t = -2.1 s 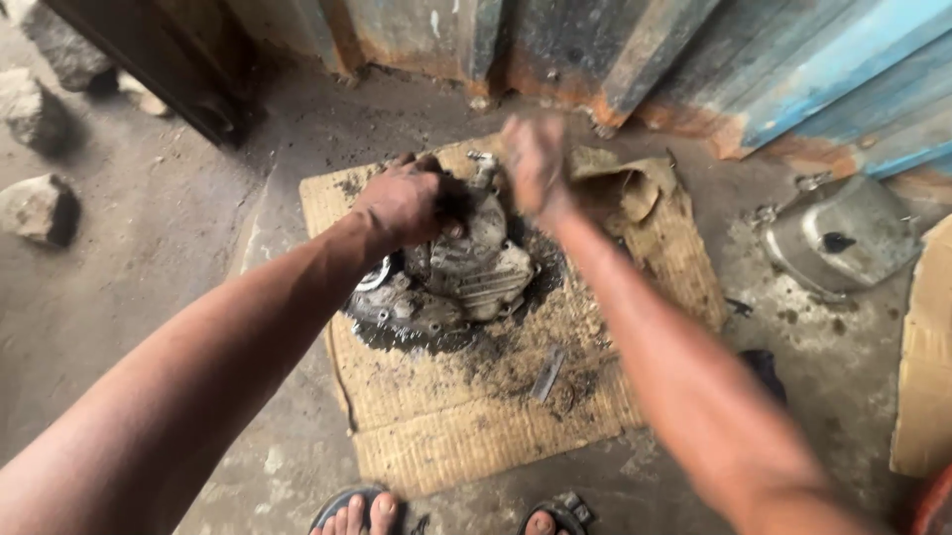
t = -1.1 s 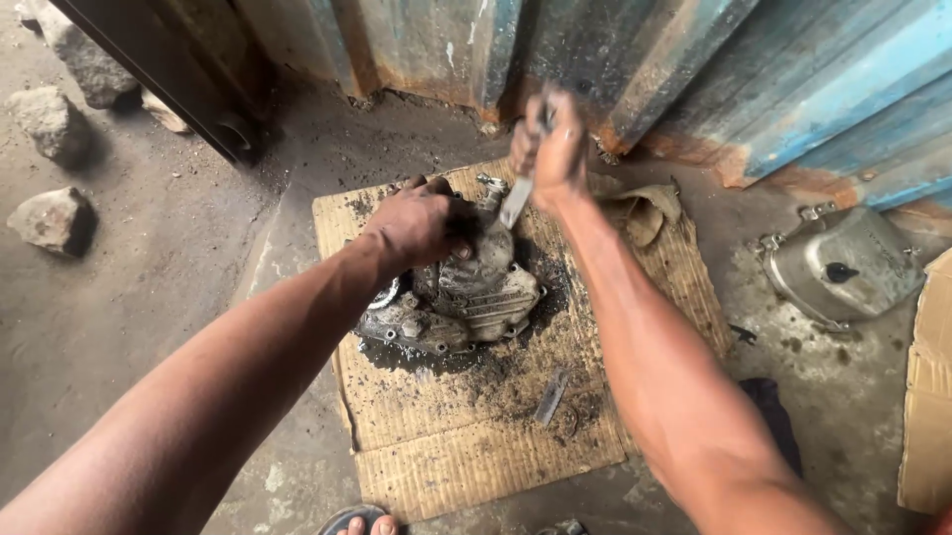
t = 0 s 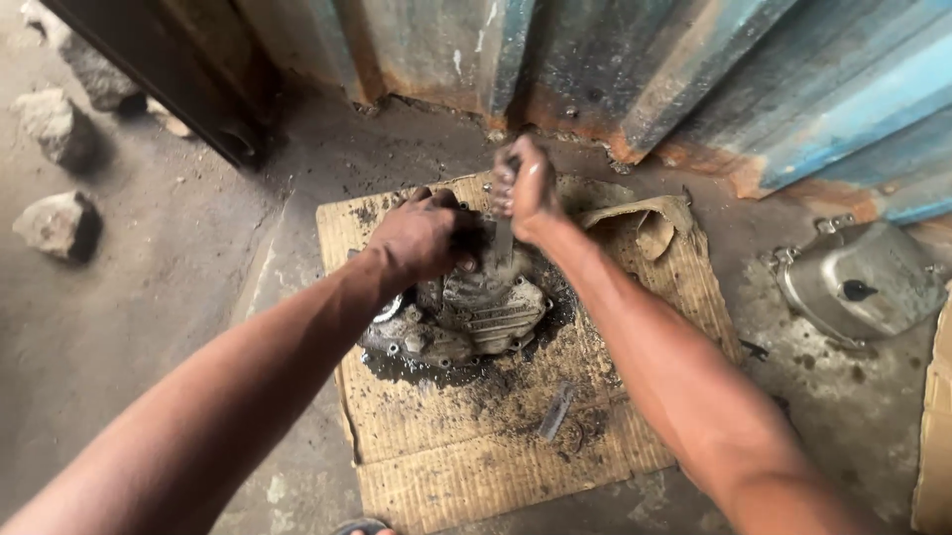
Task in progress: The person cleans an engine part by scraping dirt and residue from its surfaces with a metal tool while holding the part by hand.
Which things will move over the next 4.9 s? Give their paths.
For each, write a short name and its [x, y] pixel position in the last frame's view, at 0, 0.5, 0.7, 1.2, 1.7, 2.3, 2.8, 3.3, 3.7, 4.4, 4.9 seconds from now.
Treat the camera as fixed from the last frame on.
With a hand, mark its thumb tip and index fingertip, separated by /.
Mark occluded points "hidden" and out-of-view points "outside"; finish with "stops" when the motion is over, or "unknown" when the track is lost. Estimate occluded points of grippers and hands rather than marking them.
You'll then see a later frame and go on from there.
flat metal scraper blade: [506, 215] [521, 210] [537, 196] [537, 193] [517, 215] [506, 217] [510, 188] [503, 179] [506, 178] [493, 208] [480, 233]
left hand: [475, 266]/[488, 252] [479, 252]/[494, 238] [486, 252]/[498, 239] [471, 252]/[477, 243] [466, 257]/[481, 235] [468, 248]/[480, 240] [471, 257]/[476, 229] [467, 257]/[474, 225] [468, 249]/[450, 186] [476, 252]/[465, 194] [422, 213]/[417, 170]
right hand: [523, 136]/[518, 165] [555, 126]/[547, 157] [573, 119]/[566, 151] [576, 128]/[565, 158] [541, 122]/[537, 155] [529, 140]/[521, 167] [538, 98]/[531, 127] [534, 88]/[524, 114] [534, 89]/[530, 117] [507, 105]/[501, 137] [503, 141]/[500, 172]

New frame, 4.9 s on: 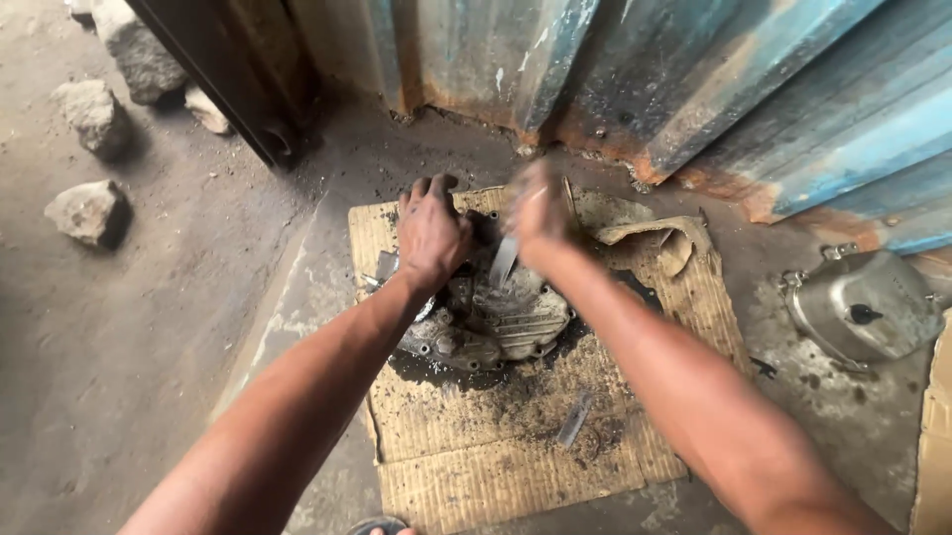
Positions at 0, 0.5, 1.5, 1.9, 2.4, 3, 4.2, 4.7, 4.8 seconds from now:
grimy metal engine casing: [482, 297] [478, 302] [476, 307] [464, 290] [452, 294] stops
flat metal scraper blade: [510, 244] [504, 243] [487, 251] [485, 261] [482, 275] [457, 276] hidden [452, 291] [455, 295]
left hand: [455, 222]/[451, 181] [462, 224]/[445, 183] [450, 198]/[429, 194] [407, 186]/[402, 209] [355, 217]/[342, 221] [380, 250]/[366, 252] [322, 270]/[313, 278] [282, 274]/[281, 285] [290, 277]/[292, 285]
right hand: [538, 158]/[533, 187] [510, 159]/[509, 185] [512, 175]/[506, 201] [439, 234]/[444, 263] [463, 288]/[465, 279] [456, 284]/[482, 309] [446, 281]/[456, 299] [430, 307]/[481, 303] [438, 307]/[495, 296]

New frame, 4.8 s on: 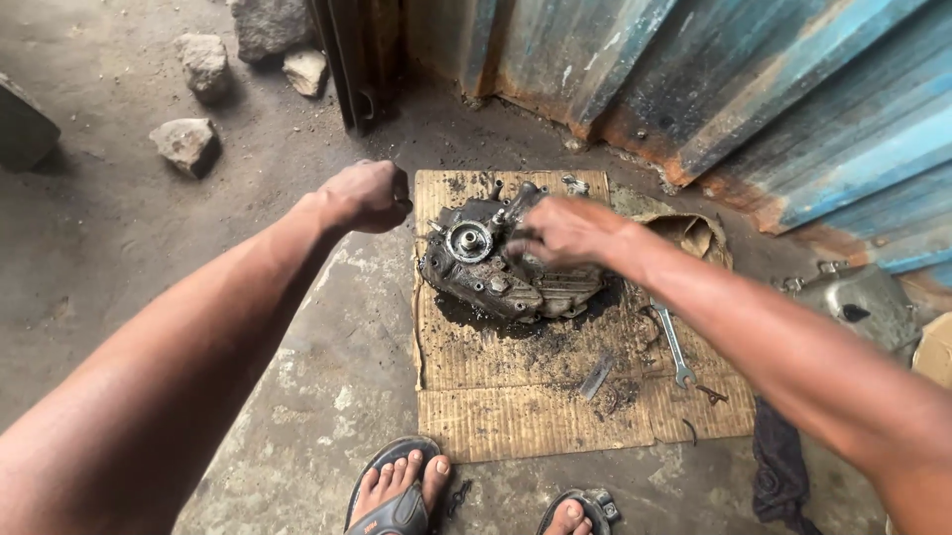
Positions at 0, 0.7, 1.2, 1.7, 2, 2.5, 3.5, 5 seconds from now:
grimy metal engine casing: [506, 256] [506, 256] [506, 256] [518, 260] [529, 268] stops
flat metal scraper blade: [524, 238] [540, 253] [567, 287] [634, 275] [633, 294] [608, 318] [699, 281] [686, 269]
left hand: [395, 202]/[392, 211] [409, 200]/[413, 200] [452, 204]/[445, 208] [554, 209]/[532, 202] [580, 243]/[576, 224] [566, 252]/[545, 199] [569, 246]/[553, 196] [603, 245]/[595, 198]
right hand: [510, 244]/[556, 245] [534, 262]/[514, 246] [582, 296]/[540, 273] [624, 272]/[619, 285] [620, 289]/[613, 293] [605, 313]/[596, 322] [686, 282]/[676, 289] [676, 267]/[668, 277]

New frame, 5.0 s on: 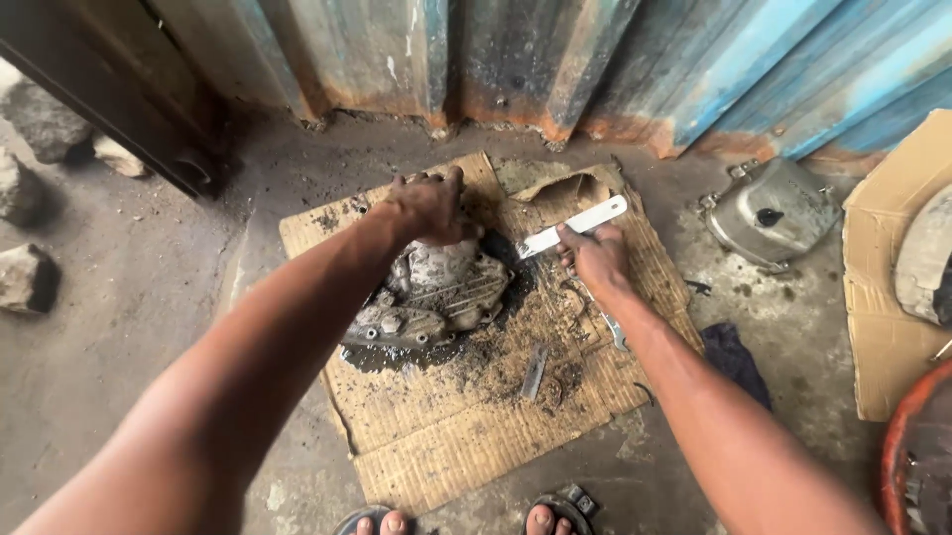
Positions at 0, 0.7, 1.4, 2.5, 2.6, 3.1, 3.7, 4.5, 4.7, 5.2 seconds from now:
grimy metal engine casing: [427, 275] [422, 272] [516, 205] [497, 195] [494, 191] [489, 187] [494, 196] [499, 193] stops
flat metal scraper blade: [573, 226] [597, 222] [692, 128] [656, 36] [688, 11] [718, 3] [632, 81] [630, 77] [713, 16] [686, 48]
left hand: [476, 234]/[457, 180] [465, 167]/[441, 178] [506, 182]/[476, 141] [491, 177]/[459, 101] [476, 174]/[443, 98] [464, 176]/[440, 110] [472, 178]/[449, 103] [509, 177]/[470, 81] [505, 186]/[467, 112] [495, 182]/[465, 108]
right hand: [561, 228]/[558, 240] [586, 225]/[577, 230] [674, 134]/[664, 129] outside outside outside outside/[677, 19] outside outside outside

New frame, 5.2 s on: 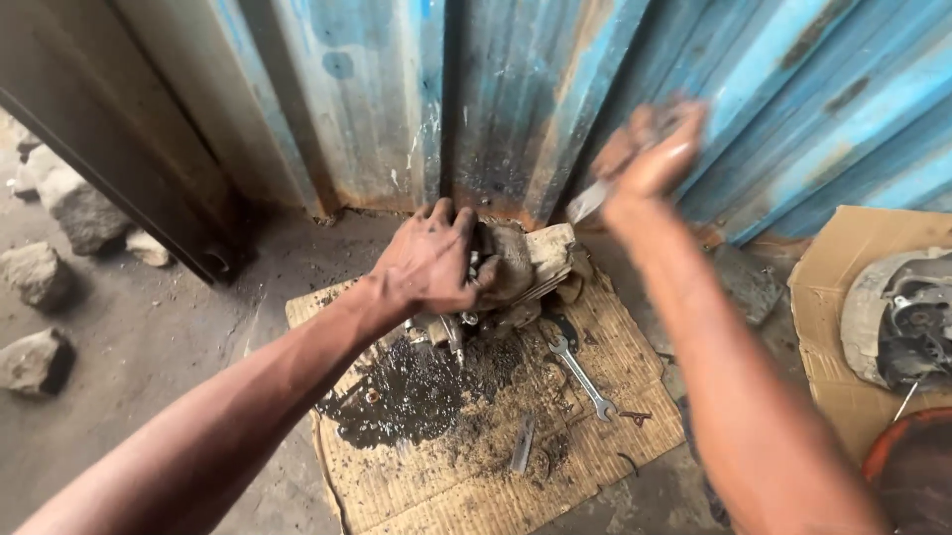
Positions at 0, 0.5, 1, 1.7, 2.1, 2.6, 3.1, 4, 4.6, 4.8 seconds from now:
flat metal scraper blade: [619, 171] [589, 194] [577, 216] [632, 175] [576, 194] [613, 164] [602, 191] [605, 195] [515, 170] [515, 170]
left hand: [484, 266]/[460, 211] [492, 259]/[465, 218] [483, 258]/[459, 207] [491, 256]/[470, 199] [486, 255]/[463, 202] [491, 253]/[458, 190] [488, 246]/[458, 191] [480, 245]/[455, 178] [478, 254]/[466, 180] [469, 254]/[461, 194]
right hand: [694, 98]/[651, 123] [673, 105]/[639, 133] [654, 141]/[626, 154] [703, 109]/[663, 142] [646, 112]/[616, 126] [647, 108]/[619, 124] [643, 140]/[615, 148] [676, 145]/[634, 174] [535, 95]/[526, 130] [509, 111]/[505, 139]

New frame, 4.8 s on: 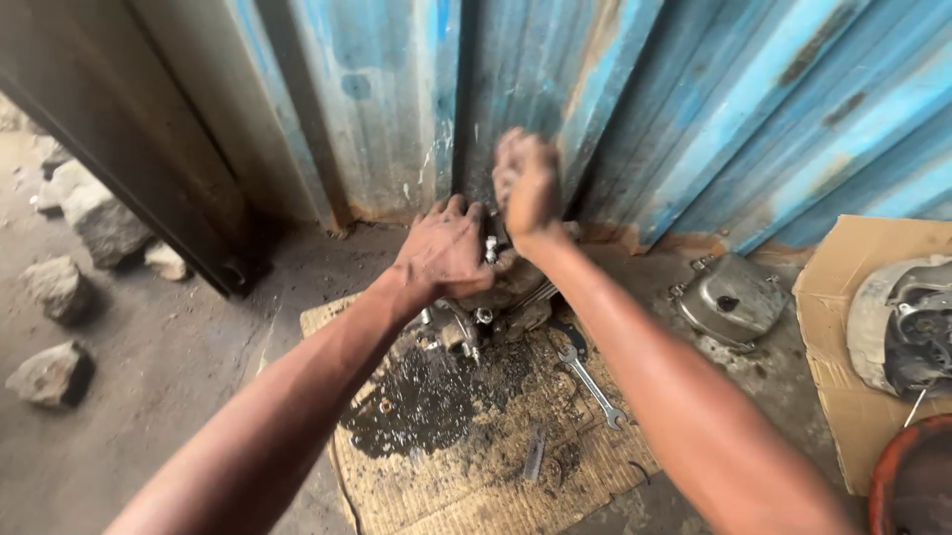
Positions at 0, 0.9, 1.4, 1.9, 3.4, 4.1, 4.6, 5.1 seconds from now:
flat metal scraper blade: [526, 189] [525, 188] [523, 190] [550, 170] [537, 194] hidden hidden [552, 199]
left hand: [481, 269]/[471, 211] [495, 262]/[480, 212] [492, 265]/[483, 199] [506, 261]/[485, 199] [491, 264]/[480, 213] [498, 257]/[471, 209] [504, 260]/[477, 199] [488, 258]/[472, 215]
right hand: [521, 135]/[518, 160] [525, 124]/[512, 140] [530, 108]/[531, 138] [580, 86]/[562, 108] [561, 107]/[540, 147] [528, 112]/[526, 145] [553, 109]/[538, 141] [588, 107]/[580, 139]

